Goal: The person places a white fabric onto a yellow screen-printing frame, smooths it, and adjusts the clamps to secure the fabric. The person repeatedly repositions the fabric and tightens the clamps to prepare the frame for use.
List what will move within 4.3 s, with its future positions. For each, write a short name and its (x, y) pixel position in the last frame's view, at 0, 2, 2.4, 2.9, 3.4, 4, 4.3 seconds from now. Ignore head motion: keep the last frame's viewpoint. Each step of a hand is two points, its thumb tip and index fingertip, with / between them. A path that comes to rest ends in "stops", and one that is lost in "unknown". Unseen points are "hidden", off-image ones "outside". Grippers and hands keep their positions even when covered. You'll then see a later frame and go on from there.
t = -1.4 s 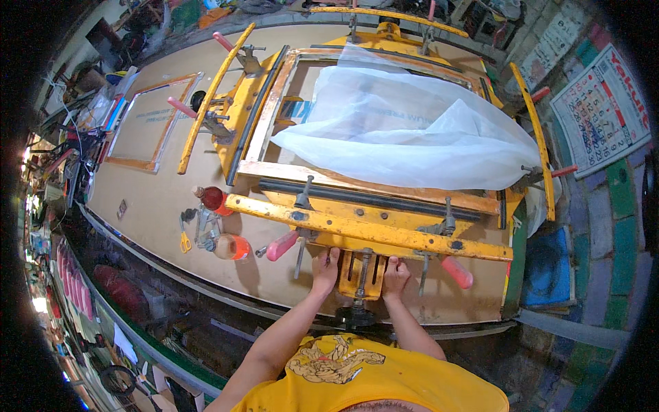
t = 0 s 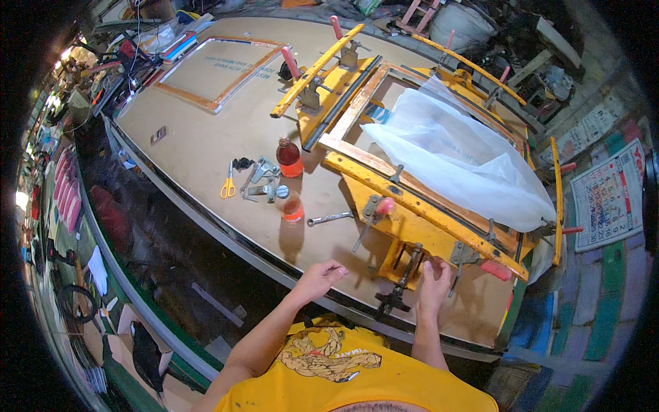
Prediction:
wooden screen frame: (396, 177) (380, 179) (391, 191) (396, 193) (394, 189) (390, 177) (388, 143)
yellow stretcher clamp with red handles: (424, 214) (429, 232) stops
left hand: (344, 271)/(344, 273) (303, 105)/(304, 103) (319, 99)/(321, 97) (323, 95)/(325, 94) (320, 102)/(322, 94) (295, 105)/(297, 101) (274, 120)/(276, 115)
right hand: (427, 263)/(432, 258) (334, 126)/(343, 127) (348, 113)/(374, 115) (350, 103)/(381, 111) (351, 103)/(375, 113) (355, 102)/(380, 109) (346, 74)/(366, 81)

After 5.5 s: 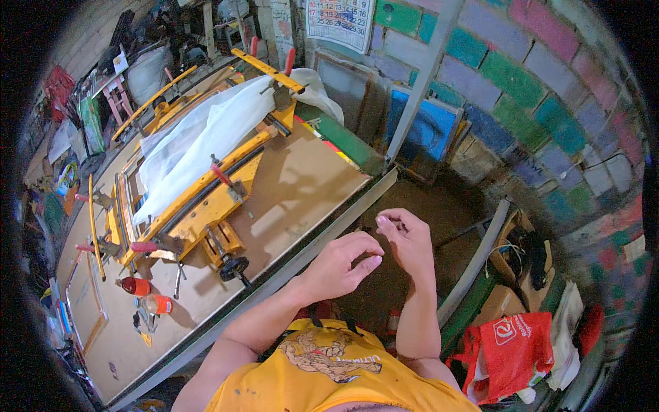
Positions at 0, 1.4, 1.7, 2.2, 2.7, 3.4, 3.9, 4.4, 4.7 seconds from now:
yellow stretcher clamp with red handles: (268, 74) (268, 74) (268, 74) (268, 74) (268, 74) (262, 93) (263, 97) (265, 74) (265, 74)
left hand: (378, 263)/(378, 255) (438, 99)/(434, 100) (405, 87)/(401, 87) (329, 90)/(329, 91) (297, 122)/(298, 130) (300, 129)/(295, 132) (304, 121)/(295, 122) (315, 103)/(314, 111) (357, 102)/(356, 111)
right hand: (379, 221)/(378, 218) (421, 90)/(417, 92) (398, 81)/(394, 84) (339, 60)/(337, 64) (280, 79)/(279, 83) (266, 99)/(265, 102) (268, 104)/(269, 104) (291, 67)/(291, 68) (339, 76)/(334, 77)

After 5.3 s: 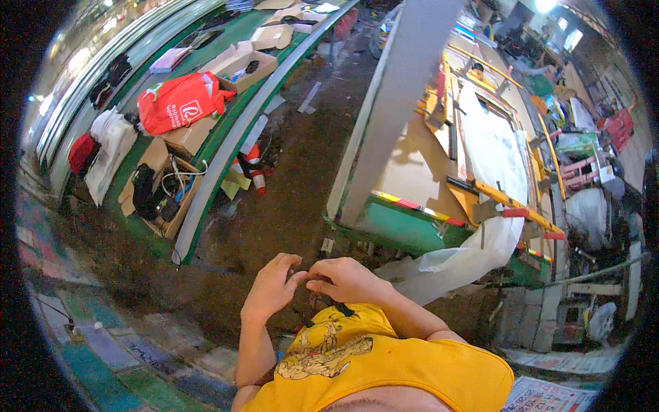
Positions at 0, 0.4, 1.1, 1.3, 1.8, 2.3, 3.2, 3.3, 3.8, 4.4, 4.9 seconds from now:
left hand: (304, 276)/(298, 260) (265, 241)/(259, 229) (310, 106)/(313, 102) (320, 84)/(323, 82) (345, 45)/(348, 45) (377, 33)/(380, 33) (408, 29)/(412, 32) (415, 30)/(418, 33) (468, 82)/(472, 85) (466, 84)/(468, 86) (467, 76)/(470, 78)
right hand: (311, 286)/(314, 277) (268, 228)/(272, 222) (326, 134)/(336, 134) (343, 113)/(352, 115) (358, 56)/(365, 58) (380, 39)/(385, 41) (406, 37)/(409, 43) (410, 36)/(413, 41) (444, 49)/(448, 52) (463, 89)/(475, 93) (463, 94)/(471, 95)

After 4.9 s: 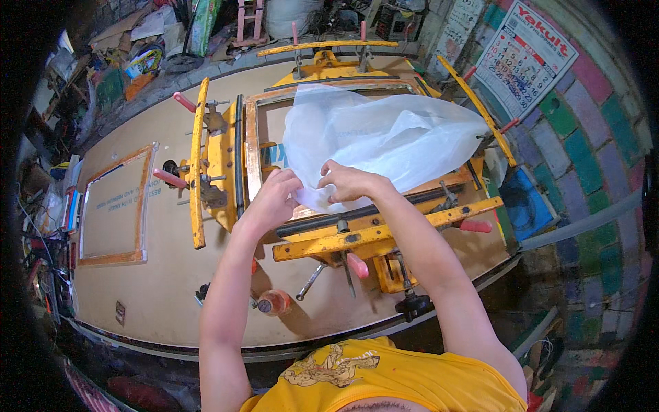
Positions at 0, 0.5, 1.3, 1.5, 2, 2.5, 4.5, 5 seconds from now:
white mesh fabric: (376, 142) (380, 143) (376, 150) (362, 157) (324, 147) (334, 143) (304, 102) (340, 149)
left hand: (293, 195)/(299, 187) (273, 169)/(276, 166) (296, 146)/(306, 159) (276, 147)/(287, 150) (169, 156)/(218, 140) (271, 167)/(270, 138) (184, 109)/(184, 97) (233, 182)/(235, 174)
right hand: (330, 197)/(315, 181) (353, 184)/(356, 175) (308, 208)/(308, 173) (365, 168)/(390, 143) (334, 196)/(354, 137) (314, 104)/(332, 126) (372, 63)/(365, 56) (383, 179)/(382, 185)

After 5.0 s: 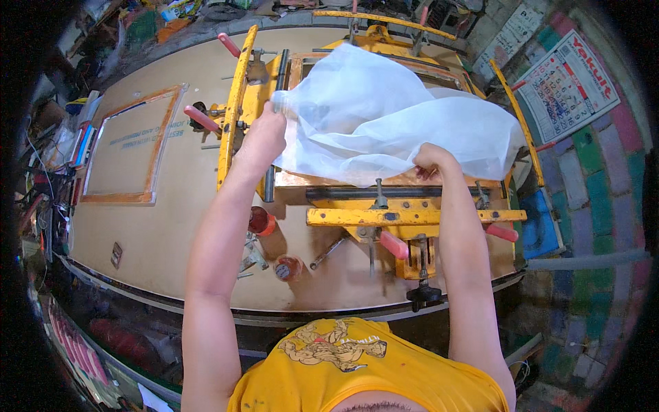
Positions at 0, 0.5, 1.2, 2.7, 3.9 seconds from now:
white mesh fabric: (386, 124) (385, 117) (396, 111) (367, 137) (378, 134)
left hand: (271, 133)/(275, 125) (302, 142)/(292, 154) (300, 121)/(297, 117) (239, 207)/(243, 211) (263, 184)/(258, 182)
right hand: (422, 165)/(419, 170) (406, 128)/(405, 133) (416, 146)/(416, 154) (295, 256)/(297, 231) (294, 217)/(298, 204)

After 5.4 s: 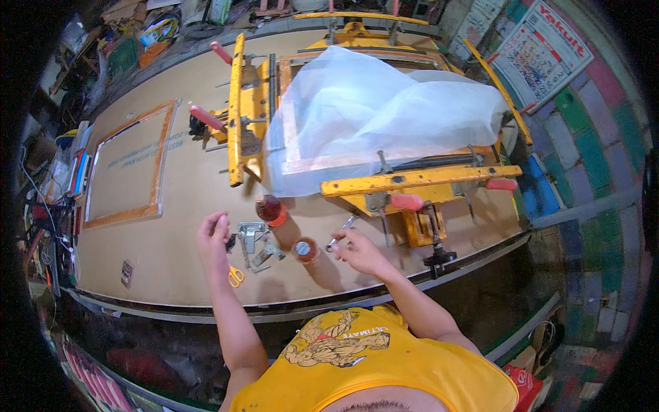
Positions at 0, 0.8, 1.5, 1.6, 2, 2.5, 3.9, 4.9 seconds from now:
white mesh fabric: (376, 118) (376, 118) (378, 125) (377, 125) (379, 125) (381, 120) (380, 123) (503, 141)
left hand: (224, 217)/(227, 213) (460, 202)/(460, 198) (485, 191)/(485, 187) (486, 193)/(486, 188) (489, 230)/(488, 220) (329, 226)/(333, 222) (288, 187)/(295, 180) (516, 239)/(515, 232)
right hand: (334, 247)/(334, 234) (492, 201)/(488, 202) (485, 153)/(483, 150) (483, 159)/(482, 155) (478, 178)/(477, 174) (476, 181)/(475, 178) (408, 216)/(405, 204) (510, 252)/(510, 246)

